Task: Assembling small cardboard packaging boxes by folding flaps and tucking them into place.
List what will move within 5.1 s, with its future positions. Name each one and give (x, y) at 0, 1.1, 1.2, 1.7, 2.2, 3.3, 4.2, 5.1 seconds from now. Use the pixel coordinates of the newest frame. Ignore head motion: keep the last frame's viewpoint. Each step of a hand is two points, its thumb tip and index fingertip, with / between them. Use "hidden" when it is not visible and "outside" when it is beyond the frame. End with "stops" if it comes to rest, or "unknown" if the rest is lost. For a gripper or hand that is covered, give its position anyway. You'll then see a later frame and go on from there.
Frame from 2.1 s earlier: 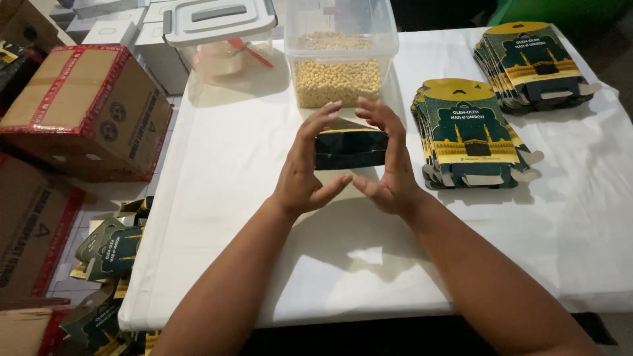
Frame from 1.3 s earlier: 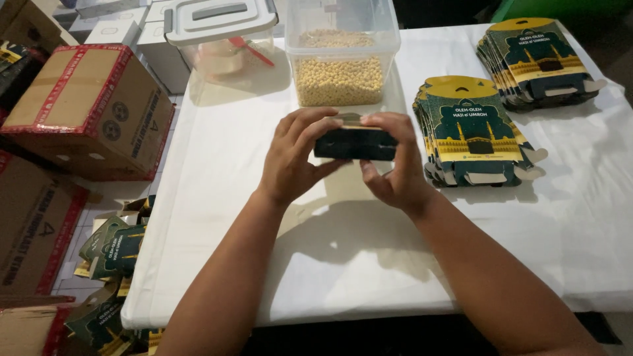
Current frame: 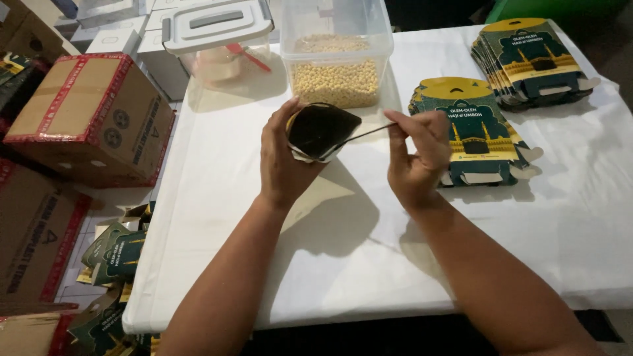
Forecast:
green and gold cardboard packaging box: (321, 133) (333, 137) (334, 137) (331, 135) (331, 135) (332, 122) (309, 139) (34, 268)
left hand: (331, 150)/(292, 97) (308, 135)/(293, 95) (309, 137)/(297, 95) (298, 132)/(297, 99) (299, 136)/(302, 116) (318, 131)/(301, 103) (286, 146)/(275, 119) (6, 302)/outside
right hand: (390, 125)/(386, 113) (356, 140)/(349, 123) (340, 155)/(332, 138) (349, 142)/(354, 119) (352, 141)/(365, 114) (362, 138)/(391, 89) (339, 159)/(348, 174) (334, 179)/(335, 177)

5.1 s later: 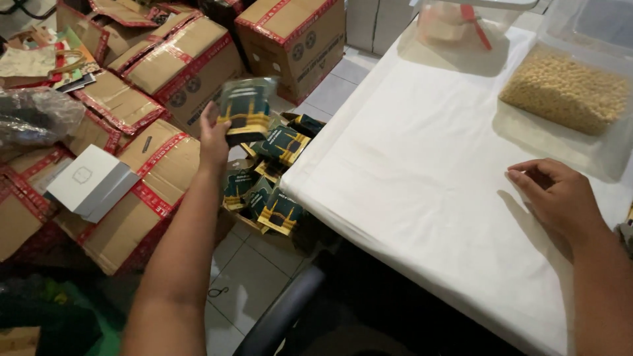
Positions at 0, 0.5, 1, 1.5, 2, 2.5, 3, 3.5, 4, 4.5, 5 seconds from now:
green and gold cardboard packaging box: (245, 111) (257, 170) (272, 155) (299, 129) stops
green and gold cardboard packaging box: outside outside outside outside outside (550, 131) (543, 115) (562, 105) (563, 109) (581, 130) (583, 141)
left hand: (226, 122)/(213, 105) (262, 182)/(252, 168) (315, 62)/(315, 41) (537, 191)/(550, 171) (547, 185)/(553, 168) (493, 86)/(532, 123) (519, 107)/(529, 101) (540, 139)/(532, 72) (545, 155)/(533, 66) (562, 169)/(569, 122) (556, 147)/(566, 136)
right hand: (510, 175)/(510, 174) (511, 175)/(511, 175) (513, 172)/(511, 172) outside outside (613, 130)/(602, 139) (613, 134)/(605, 126) (581, 147)/(603, 109) (558, 157)/(616, 110) (593, 152)/(627, 133) (579, 154)/(572, 137)

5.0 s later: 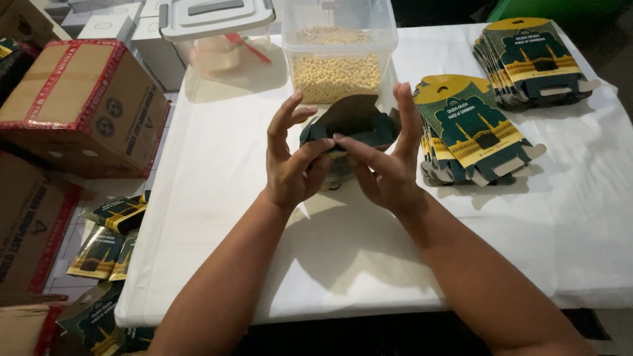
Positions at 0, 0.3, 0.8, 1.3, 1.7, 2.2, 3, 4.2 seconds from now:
green and gold cardboard packaging box: (348, 138) (342, 138) (334, 139) (338, 137) (339, 138) (337, 138) (358, 120) (340, 125)
left hand: (328, 158)/(333, 141) (311, 146)/(319, 133) (316, 133)/(323, 107) (352, 167)/(347, 147) (342, 168)/(331, 151) (337, 164)/(330, 158) (343, 151)/(328, 117) (346, 162)/(346, 145)
right hand: (353, 149)/(338, 139) (367, 139)/(363, 127) (368, 152)/(374, 129) (350, 169)/(363, 137) (346, 161)/(351, 148) (344, 163)/(347, 152) (376, 132)/(382, 118) (354, 152)/(348, 148)

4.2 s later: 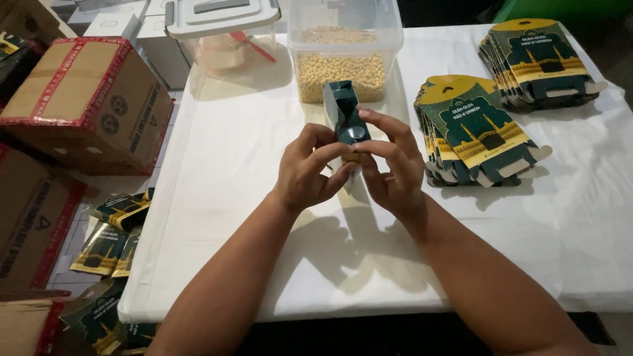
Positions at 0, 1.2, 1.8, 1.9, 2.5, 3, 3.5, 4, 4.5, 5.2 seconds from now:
green and gold cardboard packaging box: (347, 124) (363, 130) (368, 126) (368, 125) (349, 127) (342, 126) (338, 118) (340, 110) (345, 134) (353, 141)
left hand: (351, 161)/(352, 144) (342, 142)/(345, 121) (353, 146)/(349, 129) (353, 146)/(348, 130) (336, 142)/(351, 125) (350, 150)/(348, 136) (343, 136)/(328, 113) (329, 127)/(291, 85) (362, 180)/(323, 90) (368, 174)/(341, 106)
right hand: (360, 152)/(354, 147) (352, 141)/(361, 134) (357, 135)/(369, 127) (355, 135)/(366, 135) (378, 130)/(360, 106) (355, 135)/(353, 119) (362, 131)/(365, 109) (360, 133)/(380, 102) (361, 174)/(353, 137) (349, 151)/(377, 139)

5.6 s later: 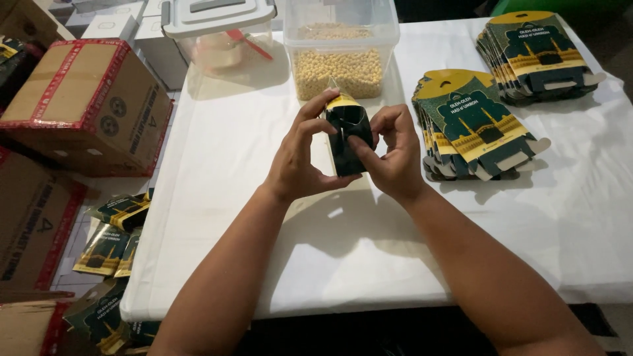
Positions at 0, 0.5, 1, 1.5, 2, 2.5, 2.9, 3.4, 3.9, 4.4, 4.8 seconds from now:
green and gold cardboard packaging box: (349, 134) (351, 134) (351, 109) (347, 134) (348, 136) (351, 116) (353, 91) (332, 118) (343, 131) (342, 124) (337, 128)
thin black stick tool: (355, 144) (355, 144) (355, 144) (355, 144) (355, 144) (355, 144) (355, 144) (370, 139) (382, 136) (346, 145) hidden
left hand: (364, 171)/(333, 132) (367, 171)/(338, 131) (363, 166)/(338, 95) (347, 174)/(325, 104) (353, 166)/(331, 129) (332, 135)/(317, 99) (322, 120)/(264, 76) (352, 159)/(300, 84) (348, 152)/(331, 110) (353, 157)/(309, 102) (307, 128)/(289, 88)
right hand: (353, 137)/(378, 131) (357, 135)/(380, 129) (352, 140)/(389, 93) (346, 167)/(374, 95) (347, 165)/(369, 127) (355, 130)/(402, 91) (374, 120)/(421, 73) (368, 130)/(356, 102) (388, 124)/(382, 112) (364, 134)/(364, 129) (349, 145)/(349, 121)

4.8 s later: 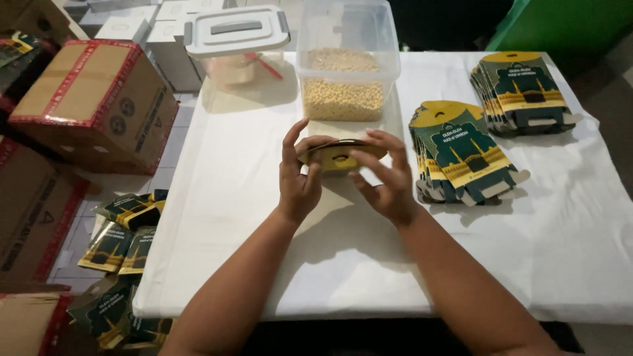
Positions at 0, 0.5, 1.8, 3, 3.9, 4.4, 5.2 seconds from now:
green and gold cardboard packaging box: (341, 156) (335, 155) (336, 159) (335, 142) (106, 232) hidden hidden
left hand: (315, 154)/(302, 119) (308, 149)/(311, 134) (313, 159)/(315, 150) (326, 156)/(298, 123) (84, 252)/(62, 238) (162, 170)/(149, 150) (339, 174)/(337, 150)
right hand: (351, 171)/(352, 151) (355, 162)/(367, 143) (355, 165)/(367, 151) (361, 153)/(365, 142) (344, 176)/(342, 168) (342, 178)/(341, 169) (434, 155)/(460, 135)

